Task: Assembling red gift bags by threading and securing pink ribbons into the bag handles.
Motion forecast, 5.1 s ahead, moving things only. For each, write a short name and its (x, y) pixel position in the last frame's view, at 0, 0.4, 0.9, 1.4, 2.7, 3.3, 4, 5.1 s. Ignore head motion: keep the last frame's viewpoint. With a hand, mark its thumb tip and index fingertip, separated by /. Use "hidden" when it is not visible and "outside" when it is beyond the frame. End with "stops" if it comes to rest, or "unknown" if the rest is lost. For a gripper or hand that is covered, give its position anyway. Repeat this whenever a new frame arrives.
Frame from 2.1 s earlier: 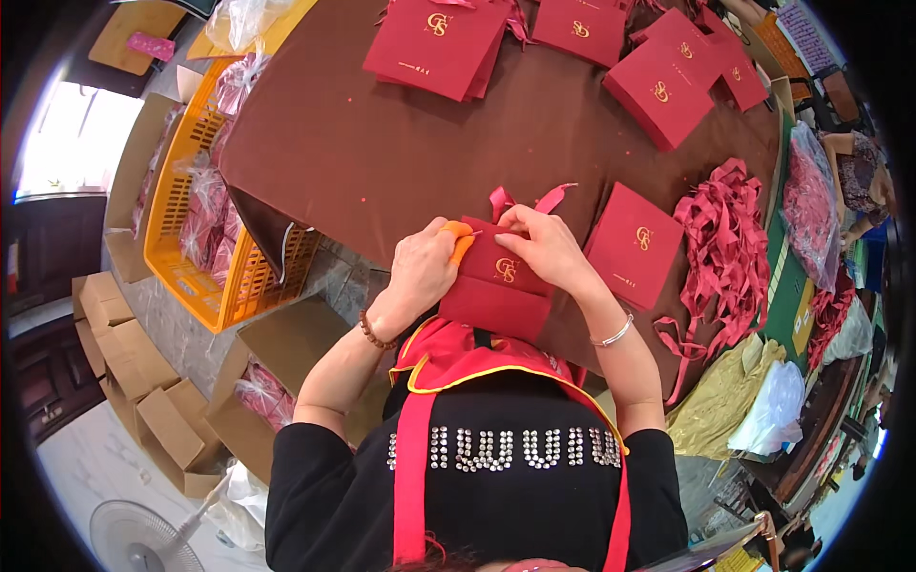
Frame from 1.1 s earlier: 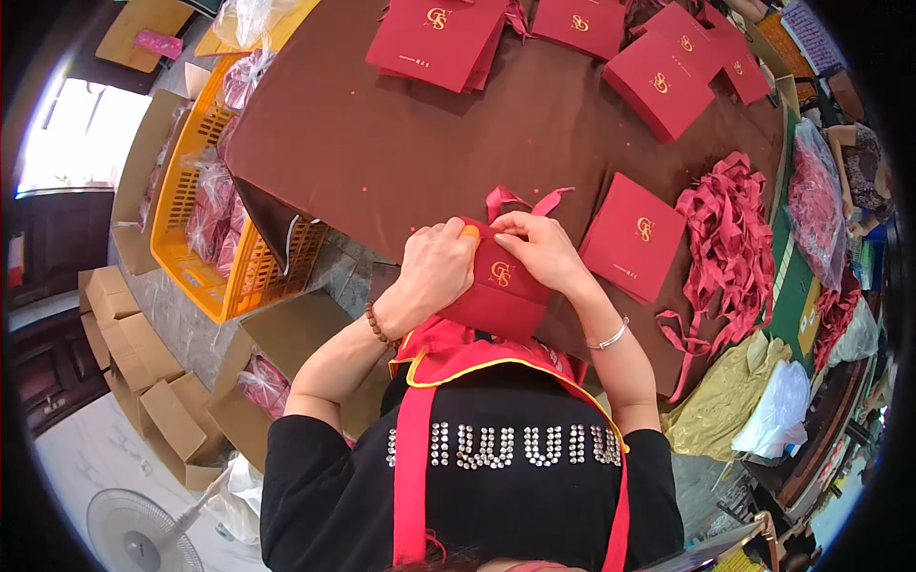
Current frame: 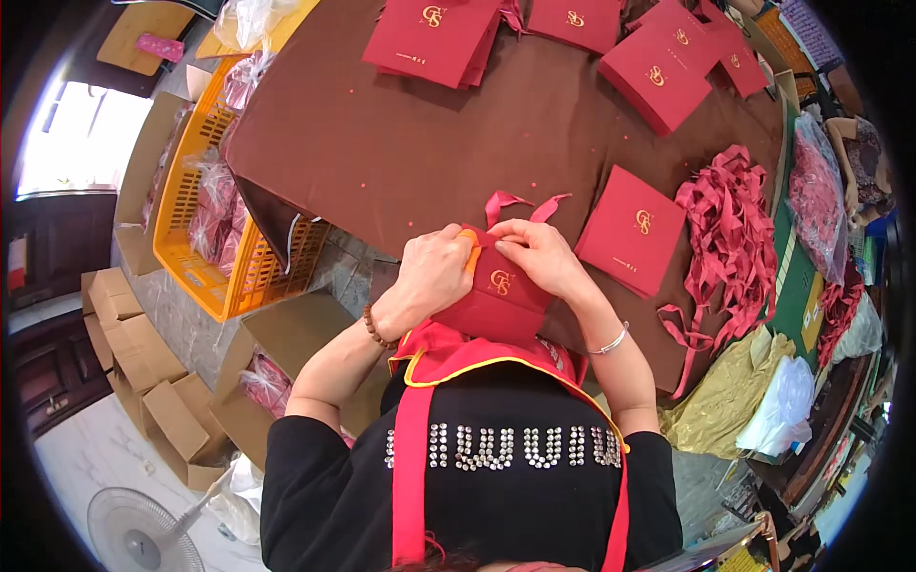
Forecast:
red gift bag: (497, 293) (497, 296) (491, 304) (476, 305) (465, 308) (464, 305) (483, 292) (478, 303)
pink ribbon: hidden hidden (481, 255) (445, 280) (433, 275) (438, 281) (460, 262) (474, 204)
left hand: (472, 253)/(464, 247) (475, 254)/(468, 252) (475, 262)/(470, 238) (477, 254)/(486, 254) (473, 272)/(469, 273) (468, 273)/(464, 275) (465, 204)/(463, 184) (482, 263)/(481, 256)
right hand: (501, 244)/(496, 234) (501, 251)/(495, 240) (498, 261)/(496, 248) (492, 283)/(500, 267) (466, 286)/(488, 285) (468, 283)/(485, 280) (495, 256)/(505, 247) (495, 275)/(496, 245)

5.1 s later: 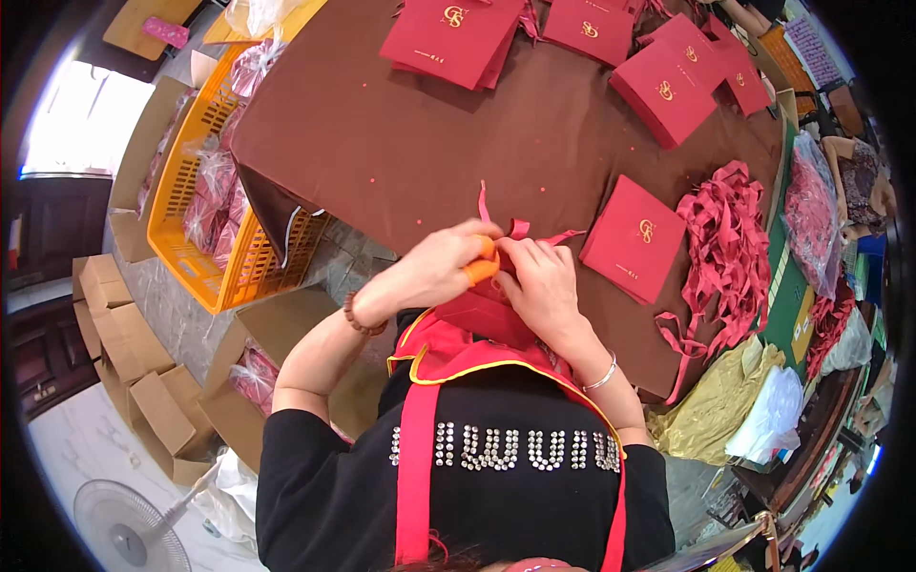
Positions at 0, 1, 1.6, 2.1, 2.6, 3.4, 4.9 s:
red gift bag: (482, 303) (516, 301) (519, 303) (520, 304) (521, 308) (522, 311) (530, 318)
pink ribbon: (484, 204) (463, 262) (459, 256) (473, 251) (465, 259) stops
left hand: (489, 264)/(488, 257) (504, 299)/(510, 285) (514, 286)/(514, 276) (509, 284)/(508, 276) (518, 288)/(523, 276) (517, 287)/(523, 278) (527, 288)/(524, 281)
right hand: (500, 277)/(502, 246) (546, 282)/(548, 281) (551, 278)/(548, 285) (550, 278)/(549, 288) (552, 279)/(548, 286) (542, 294)/(547, 287) (548, 296)/(549, 289)

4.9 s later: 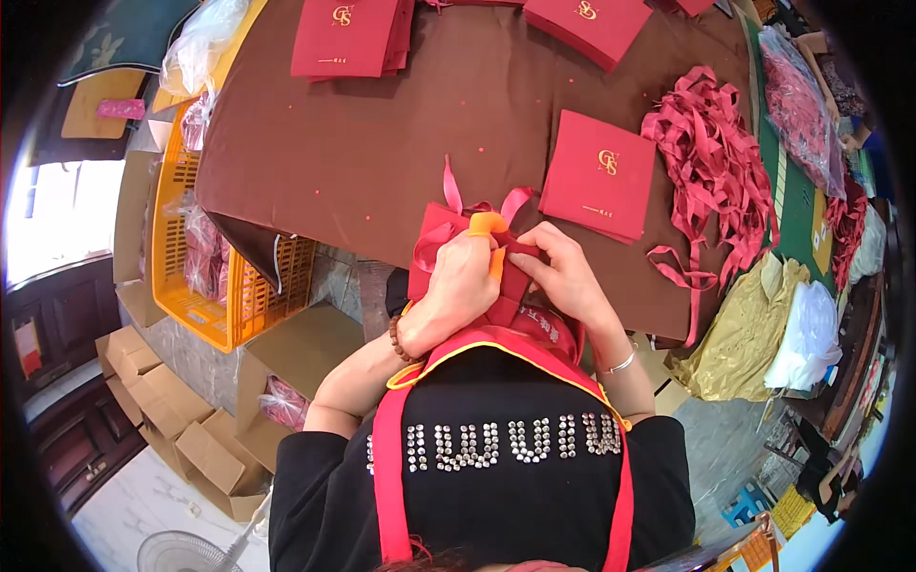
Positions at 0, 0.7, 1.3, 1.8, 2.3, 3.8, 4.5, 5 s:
red gift bag: (504, 286) (503, 296) (487, 293) (459, 279) (462, 283) (439, 272) (457, 242) (358, 71)
pink ribbon: (428, 246) (428, 242) (435, 268) (441, 291) (449, 280) (456, 234) (501, 204) (391, 9)
left hand: (493, 255)/(489, 248) (489, 262)/(511, 242) (488, 254)/(486, 238) (484, 234)/(487, 235) (501, 224)/(495, 220) (489, 140)/(493, 144) (426, 252)/(422, 188) (331, 128)/(317, 74)
right hand: (517, 259)/(517, 251) (518, 256)/(516, 240) (511, 265)/(512, 250) (502, 264)/(502, 253) (505, 264)/(507, 252) (480, 285)/(488, 235) (513, 222)/(530, 210) (528, 204)/(530, 185)

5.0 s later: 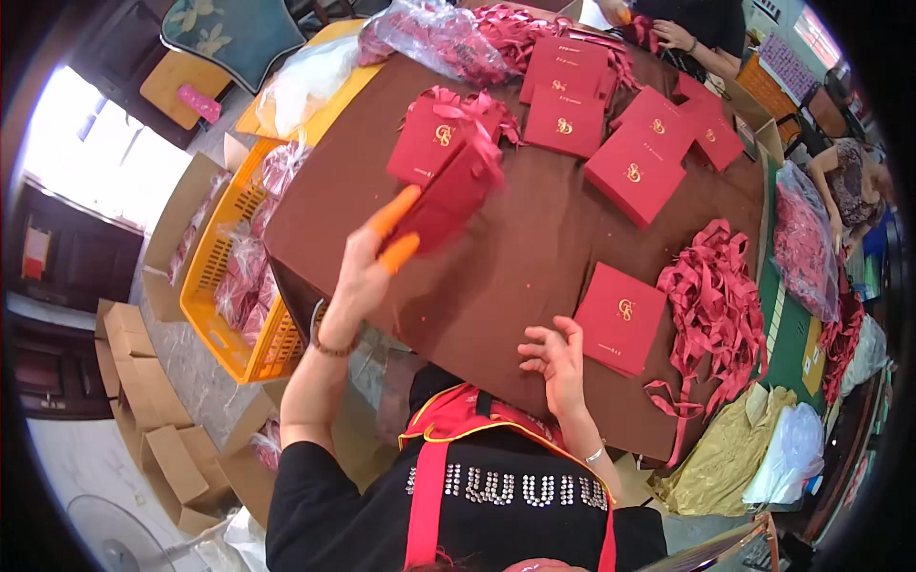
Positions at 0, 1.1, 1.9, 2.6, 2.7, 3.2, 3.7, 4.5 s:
red gift bag: (447, 200) (428, 139) (444, 134) (398, 172) (394, 167) (403, 145) (395, 146) (387, 140)
pink ribbon: (484, 154) (441, 107) (448, 102) (415, 138) (411, 134) (415, 112) (405, 111) hidden
stack of red gift bags with ribbons: (434, 140) (434, 140) (444, 147) (395, 181) (389, 177) (398, 160) (390, 159) (384, 151)
left hand: (415, 241)/(414, 191) (471, 187)/(466, 156) (431, 154)/(402, 124) (379, 144)/(369, 156) (374, 140)/(365, 150) (380, 126)/(373, 133) (366, 116)/(350, 117) (581, 288)/(586, 252)
right hand: (551, 336)/(555, 319) (493, 334)/(501, 309) (461, 154)/(510, 149) (408, 180)/(427, 175) (399, 178)/(416, 171) (412, 162)/(447, 148) (498, 162)/(493, 152) (620, 361)/(630, 342)

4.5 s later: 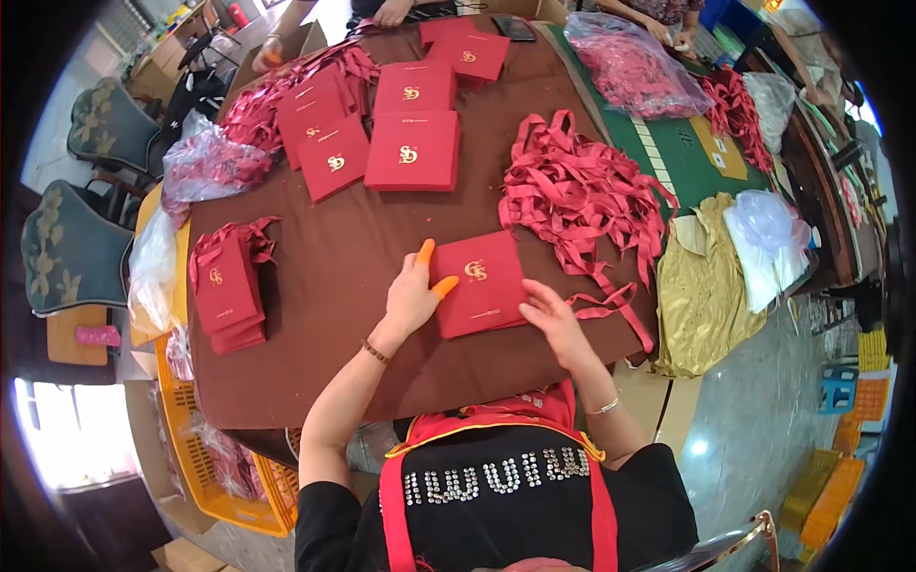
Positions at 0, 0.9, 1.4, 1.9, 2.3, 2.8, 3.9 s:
stack of flat red gift bags: (478, 286) (442, 287) stops
red gift bag: (478, 283) (465, 307) (465, 307) (461, 312) (482, 301) (497, 289) (399, 374)
pink ribbon: hidden (474, 237) (250, 328) (367, 381) (366, 372) (363, 370) (313, 363)
left hand: (446, 275)/(427, 244) (449, 304)/(458, 269) (188, 354)/(176, 316) (468, 390)/(471, 371) (478, 357)/(482, 340) (457, 340)/(462, 331) (374, 359)/(368, 347)
right hand: (522, 309)/(523, 284) (451, 292)/(447, 293) (456, 283)/(457, 247) (465, 304)/(468, 273) (484, 277)/(505, 263) (505, 249)/(515, 245) (422, 346)/(421, 342)

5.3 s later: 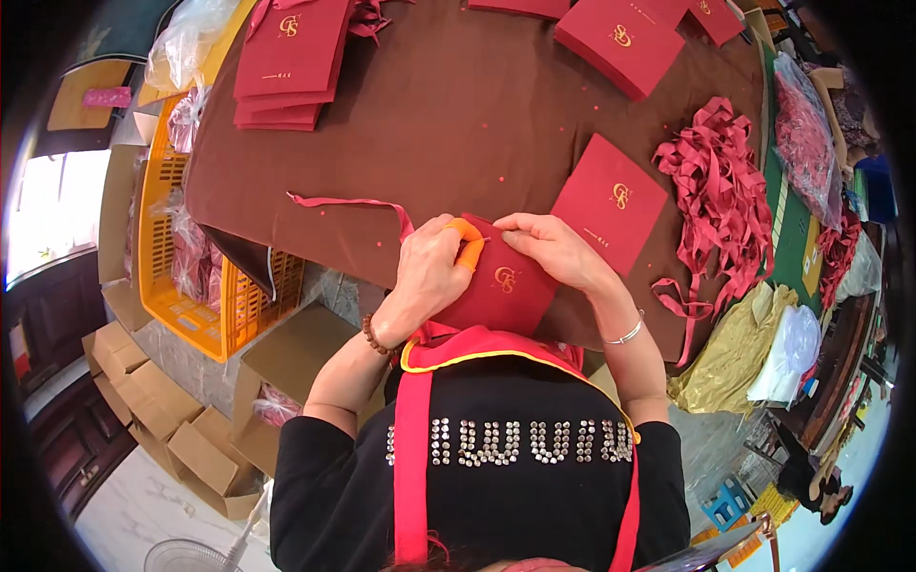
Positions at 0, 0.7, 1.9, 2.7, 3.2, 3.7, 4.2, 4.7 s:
red gift bag: (497, 283) (500, 287) (476, 289) (491, 275) (491, 278) (493, 276) (484, 280) (491, 287)
pink ribbon: (375, 204) (373, 204) (439, 249) (451, 250) (411, 253) (409, 256) (423, 247) (409, 245)
left hand: (472, 243)/(469, 238) (483, 246)/(478, 240) (473, 238)/(488, 244) (435, 273)/(454, 206) (361, 270)/(349, 241) (303, 265)/(307, 260) (344, 257)/(331, 259) (486, 241)/(490, 221)
right hand: (507, 235)/(492, 234) (507, 237)/(496, 224) (497, 265)/(499, 254) (523, 261)/(530, 230) (533, 266)/(547, 242) (540, 267)/(543, 239) (535, 270)/(535, 239) (523, 271)/(524, 246)

